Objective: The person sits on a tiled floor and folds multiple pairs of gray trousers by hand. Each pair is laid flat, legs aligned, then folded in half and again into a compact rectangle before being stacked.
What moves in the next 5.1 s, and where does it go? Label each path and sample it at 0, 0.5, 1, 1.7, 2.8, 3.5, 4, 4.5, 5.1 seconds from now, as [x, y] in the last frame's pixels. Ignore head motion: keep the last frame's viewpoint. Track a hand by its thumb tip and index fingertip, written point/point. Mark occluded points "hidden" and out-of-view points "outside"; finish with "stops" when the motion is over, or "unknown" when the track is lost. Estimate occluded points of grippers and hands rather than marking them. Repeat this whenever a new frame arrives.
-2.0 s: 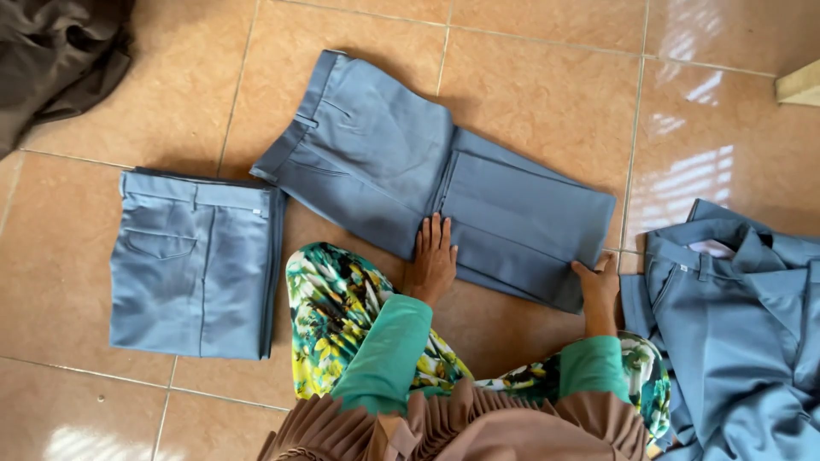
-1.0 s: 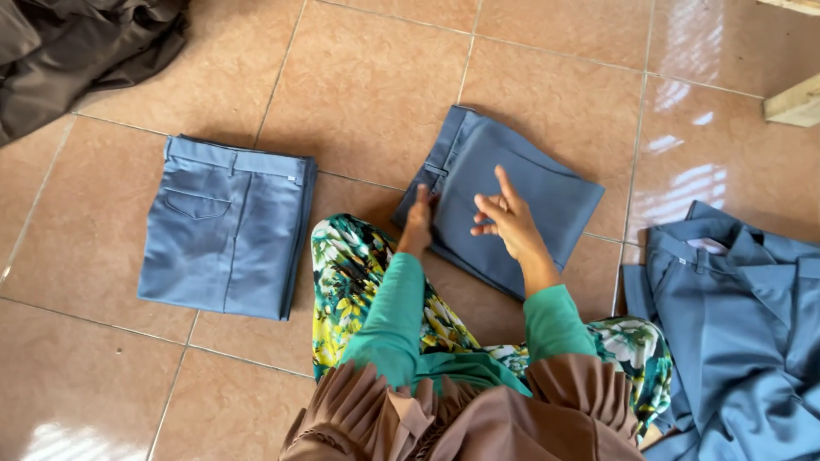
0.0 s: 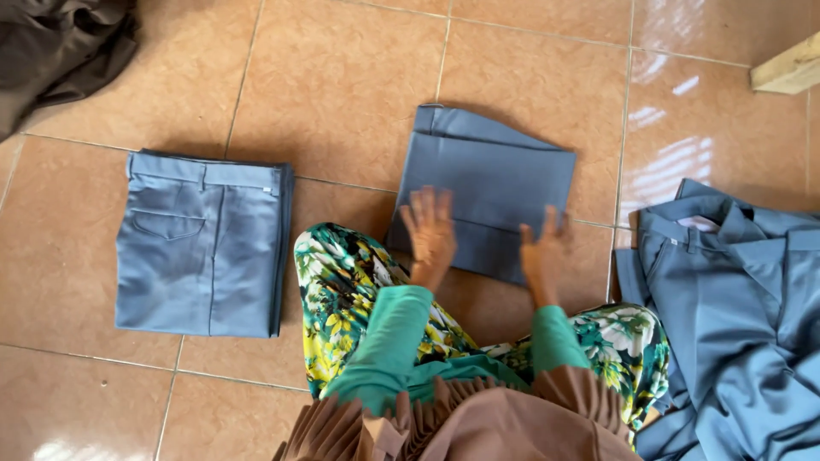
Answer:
blue-gray trousers: [487, 192] [489, 192] [492, 196] [489, 191] [419, 188] [464, 183] [469, 188] [466, 190] [467, 183]
left hand: [442, 225]/[440, 192] [447, 186]/[431, 164] [449, 146]/[452, 124] [422, 201]/[411, 178] [450, 156]/[406, 147] [473, 231]/[474, 212] [415, 171]/[413, 151] [408, 129]/[399, 128] [477, 171]/[476, 145]
right hand: [523, 230]/[550, 210] [536, 216]/[559, 202] [561, 158]/[579, 142] [531, 234]/[550, 217] [466, 250]/[477, 248] [516, 235]/[533, 215] [498, 205]/[511, 187] [538, 170]/[551, 162] [497, 167]/[513, 147]

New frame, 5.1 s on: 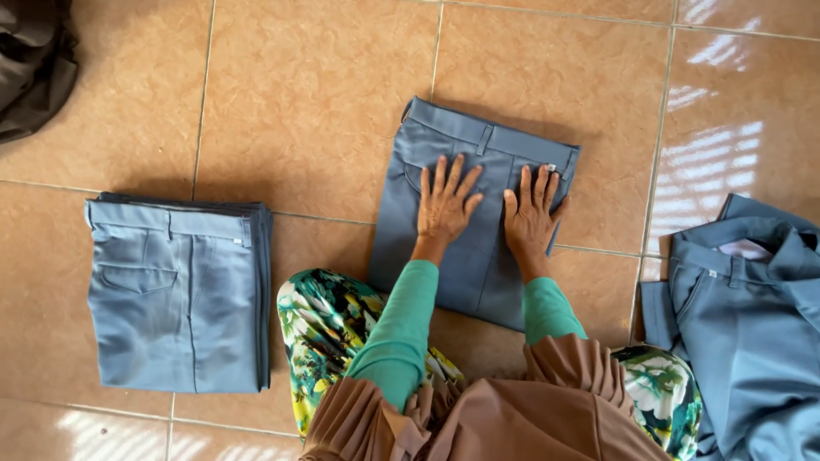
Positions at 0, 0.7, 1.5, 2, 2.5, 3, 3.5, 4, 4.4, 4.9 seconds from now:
blue-gray trousers: [471, 215] [482, 211] [474, 213] [190, 261] [203, 287] [152, 307] [183, 285] stops
left hand: [483, 199]/[482, 169] [427, 208]/[401, 204] [402, 186]/[390, 180] [101, 277]/[77, 275] [130, 304]/[115, 303] [183, 306]/[141, 302] [216, 296]/[180, 292] [218, 285]/[183, 279] [237, 265]/[202, 257] [324, 228]/[294, 207]
right hand: [507, 194]/[526, 169] [528, 220]/[549, 208] [507, 208]/[521, 199] [221, 267]/[250, 229] [240, 306]/[269, 270] [189, 273]/[174, 240] [203, 292]/[188, 259] [209, 281]/[198, 243] [239, 259]/[234, 219] [350, 227]/[356, 193]

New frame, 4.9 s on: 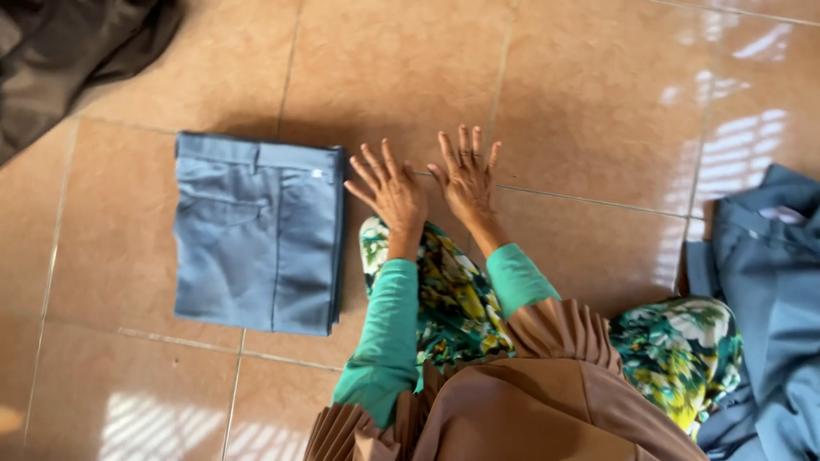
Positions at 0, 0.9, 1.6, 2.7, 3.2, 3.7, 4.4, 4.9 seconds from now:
left hand: [406, 163]/[383, 140] [726, 257]/[746, 231] [741, 442]/[728, 425] [790, 210]/[757, 198] [683, 258]/[671, 257] [715, 244]/[705, 245] [707, 207]/[690, 165] [669, 214]/[636, 210]
right hand: [428, 164]/[440, 131] [728, 275]/[770, 271] [805, 459]/outside outside outside outside outside [647, 253]/[676, 219]

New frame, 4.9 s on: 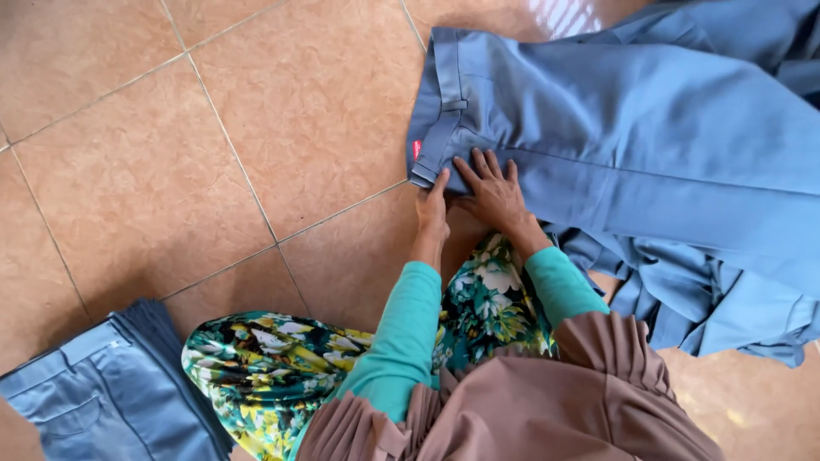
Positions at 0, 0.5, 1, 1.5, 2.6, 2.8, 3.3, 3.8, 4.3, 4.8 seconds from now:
blue-gray trousers: [641, 147] [456, 161] [332, 200] [327, 213] [190, 258] [199, 269] [229, 268] [190, 257] [217, 248] [188, 245]
left hand: [445, 159]/[434, 165] [260, 191]/[260, 200] [194, 272]/[217, 287] [277, 227]/[303, 225] [152, 266]/[175, 269] [126, 259]/[145, 262] [150, 285]/[170, 300] [148, 271]/[174, 271] [145, 283]/[169, 288] [150, 268]/[189, 268]
right hand: [456, 203]/[457, 158] [410, 230]/[378, 187] [337, 251]/[319, 235] [359, 245]/[336, 228] [376, 237]/[350, 248] [375, 243]/[355, 252] [392, 270]/[406, 255] [416, 142]/[418, 126] [405, 218]/[406, 210] [426, 173]/[413, 161]

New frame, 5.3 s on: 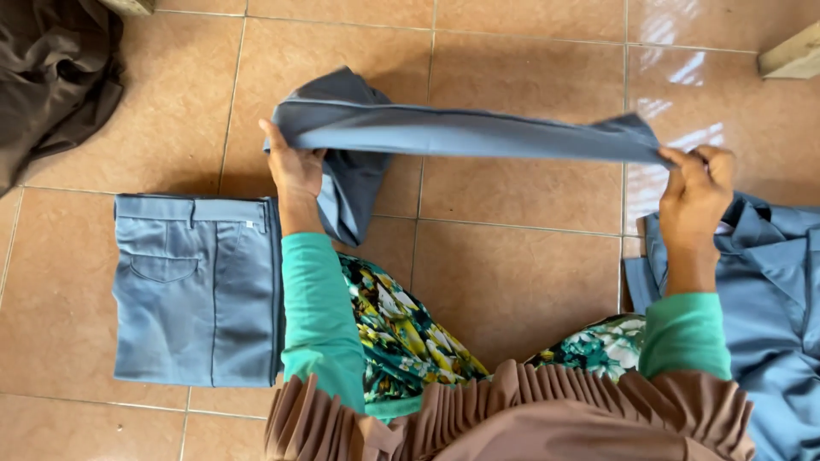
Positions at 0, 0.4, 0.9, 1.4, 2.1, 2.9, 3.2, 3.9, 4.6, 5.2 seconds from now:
blue-gray trousers: [416, 131] [433, 192] [454, 203] [451, 209] [453, 206] [449, 207] [456, 208] [449, 197] [451, 204] [536, 232]
left hand: [263, 126]/[291, 115] [286, 206]/[286, 216] [343, 201]/[342, 212] [424, 150]/[424, 136] [420, 146]/[422, 126] [430, 209]/[416, 187] [479, 184]/[470, 157] [478, 223]/[465, 196] [454, 219]/[443, 202] [612, 252]/[612, 240]
right hand: [678, 169]/[660, 153] [579, 264]/[564, 260] [601, 282]/[589, 267] [597, 211]/[601, 196] [606, 203]/[619, 188] [586, 241]/[619, 218] [497, 190]/[516, 167] [567, 227]/[587, 211] [576, 244]/[591, 238] [701, 250]/[722, 210]

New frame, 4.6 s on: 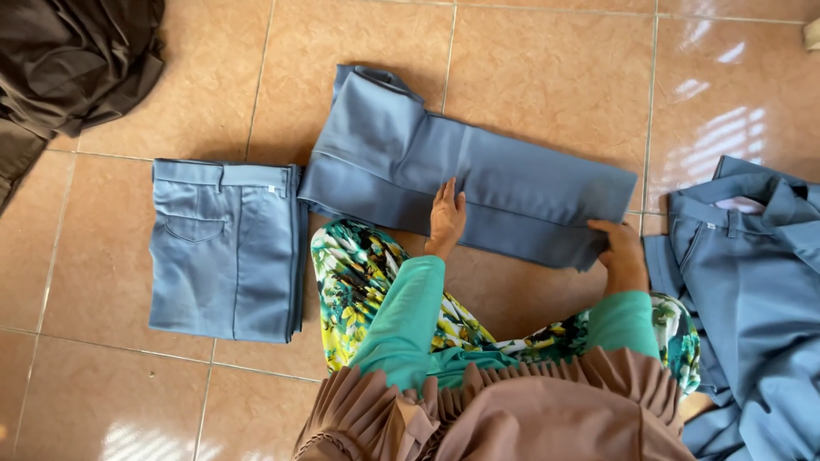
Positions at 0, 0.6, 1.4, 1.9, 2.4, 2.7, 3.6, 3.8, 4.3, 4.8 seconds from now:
blue-gray trousers: [461, 179] [543, 205] [482, 187] [483, 187] [483, 182] [485, 187] [531, 201] [484, 197] [492, 188] [495, 188]
left hand: [463, 194]/[454, 178] [625, 233]/[627, 222] [498, 197]/[478, 188] [489, 208]/[477, 187] [529, 197]/[531, 171] [518, 189]/[517, 164] [540, 278]/[539, 248] [537, 278]/[531, 282] [528, 282]/[528, 284] [421, 215]/[414, 193]
right hand: [586, 222]/[603, 218] [700, 210]/[727, 172] [610, 223]/[646, 220] [633, 240]/[656, 237] [580, 198]/[596, 177] [636, 209]/[660, 194] [637, 186]/[658, 170] [499, 180]/[525, 140] [510, 233]/[524, 204] [510, 234]/[526, 207]

